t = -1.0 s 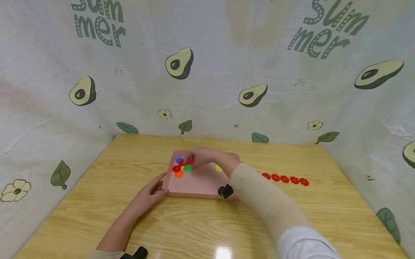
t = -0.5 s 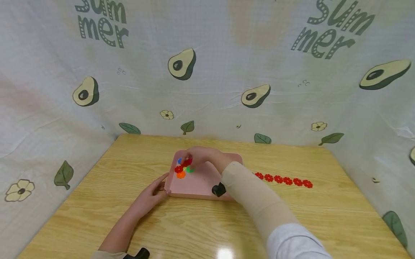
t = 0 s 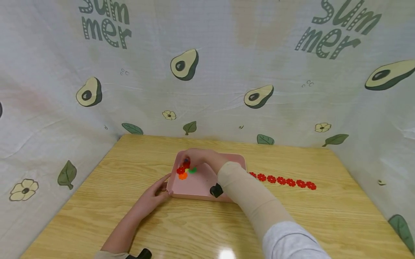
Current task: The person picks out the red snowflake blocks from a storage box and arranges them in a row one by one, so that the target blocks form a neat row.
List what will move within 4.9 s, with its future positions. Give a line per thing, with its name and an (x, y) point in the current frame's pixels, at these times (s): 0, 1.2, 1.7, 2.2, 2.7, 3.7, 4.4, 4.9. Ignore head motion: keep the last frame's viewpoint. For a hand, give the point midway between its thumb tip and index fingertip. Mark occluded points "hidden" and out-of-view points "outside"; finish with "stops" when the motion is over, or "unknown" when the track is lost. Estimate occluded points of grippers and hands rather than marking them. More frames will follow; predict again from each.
red snowflake block: (186, 165) (191, 170) (200, 172) (213, 173) (229, 176) (273, 171) (301, 177) (315, 182)
right hand: (185, 170) (190, 173) (198, 175) (212, 176) (229, 178) (274, 173) (302, 177) (316, 183)

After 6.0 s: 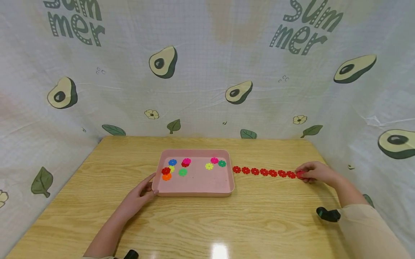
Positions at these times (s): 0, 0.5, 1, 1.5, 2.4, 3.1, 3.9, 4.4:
right hand: (302, 176) (302, 177) (303, 177) (301, 178) (271, 170) (239, 178) (203, 171) (183, 168)

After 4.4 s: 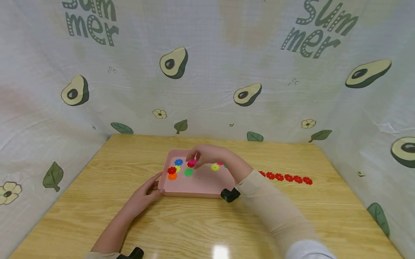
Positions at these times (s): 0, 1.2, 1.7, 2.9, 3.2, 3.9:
red snowflake block: (172, 170) (172, 170) (172, 171) (181, 170) (188, 169) (212, 172)
right hand: (190, 168) (171, 170) (170, 172) (180, 171) (187, 170) (212, 173)

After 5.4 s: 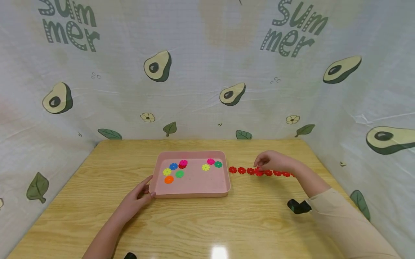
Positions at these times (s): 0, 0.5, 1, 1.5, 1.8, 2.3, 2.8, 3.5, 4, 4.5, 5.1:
red snowflake block: (259, 171) (277, 170) (291, 172) (299, 172) (302, 172) stops
right hand: (260, 170) (278, 170) (292, 171) (301, 172) (306, 174) (307, 177) (306, 177) (291, 170) (270, 170) (253, 175) (223, 174)

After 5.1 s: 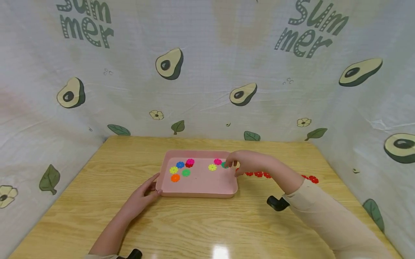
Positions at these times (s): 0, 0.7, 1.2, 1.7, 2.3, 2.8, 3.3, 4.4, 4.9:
red snowflake block: (189, 165) (189, 165) (189, 165) (189, 165) (189, 164) (191, 166) (194, 168) (198, 170) (206, 170)
right hand: (231, 175) (209, 171) (199, 168) (191, 167) (188, 168) (191, 169) (194, 170) (198, 172) (207, 173)

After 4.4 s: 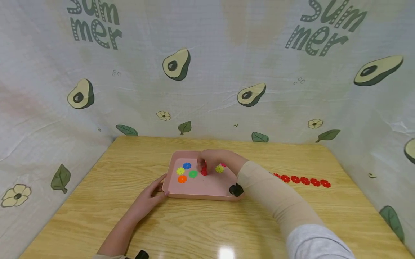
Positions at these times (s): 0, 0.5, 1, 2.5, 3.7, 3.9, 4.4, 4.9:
red snowflake block: (204, 171) (213, 172) (223, 170) (281, 180) (327, 188) (332, 188) (340, 186) (337, 183)
right hand: (205, 174) (213, 175) (224, 174) (282, 186) (329, 192) (334, 192) (344, 189) (340, 187)

